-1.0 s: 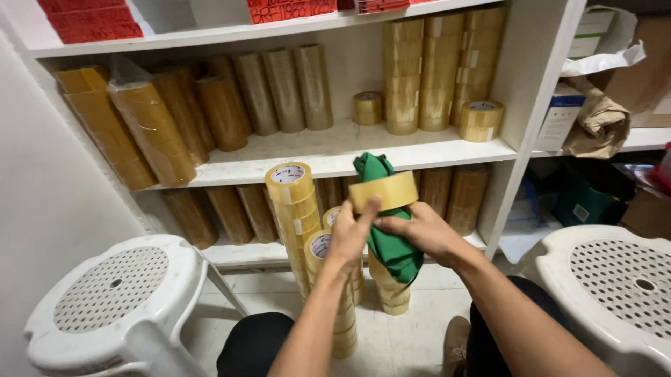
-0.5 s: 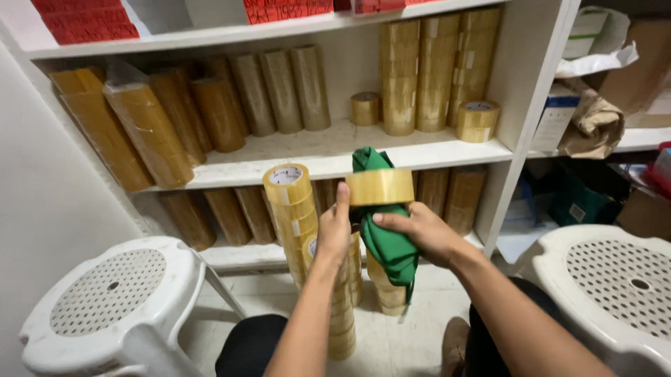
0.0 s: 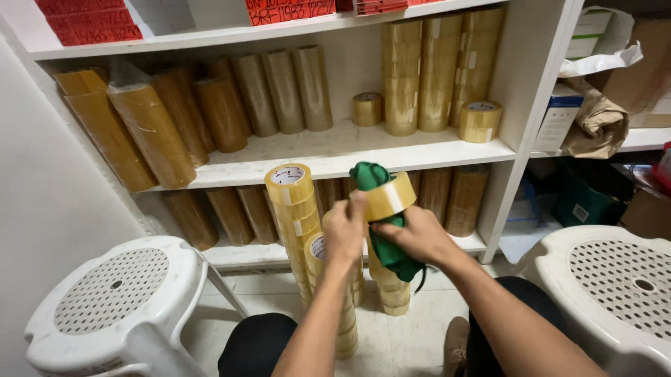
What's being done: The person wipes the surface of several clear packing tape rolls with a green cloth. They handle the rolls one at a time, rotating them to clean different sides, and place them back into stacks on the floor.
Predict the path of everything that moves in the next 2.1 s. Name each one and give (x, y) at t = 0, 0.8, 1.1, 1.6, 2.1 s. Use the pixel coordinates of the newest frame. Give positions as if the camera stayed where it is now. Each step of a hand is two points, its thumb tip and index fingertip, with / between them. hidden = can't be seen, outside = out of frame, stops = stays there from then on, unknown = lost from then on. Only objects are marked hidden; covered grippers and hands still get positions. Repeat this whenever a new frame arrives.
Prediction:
left hand: (364, 191)/(362, 208) (380, 197)/(364, 200) (368, 195)/(366, 207) (380, 198)/(368, 199) (357, 184)/(364, 192)
right hand: (369, 231)/(387, 232) (371, 217)/(386, 223) (375, 225)/(392, 226) (368, 223)/(380, 227) (361, 219)/(373, 229)

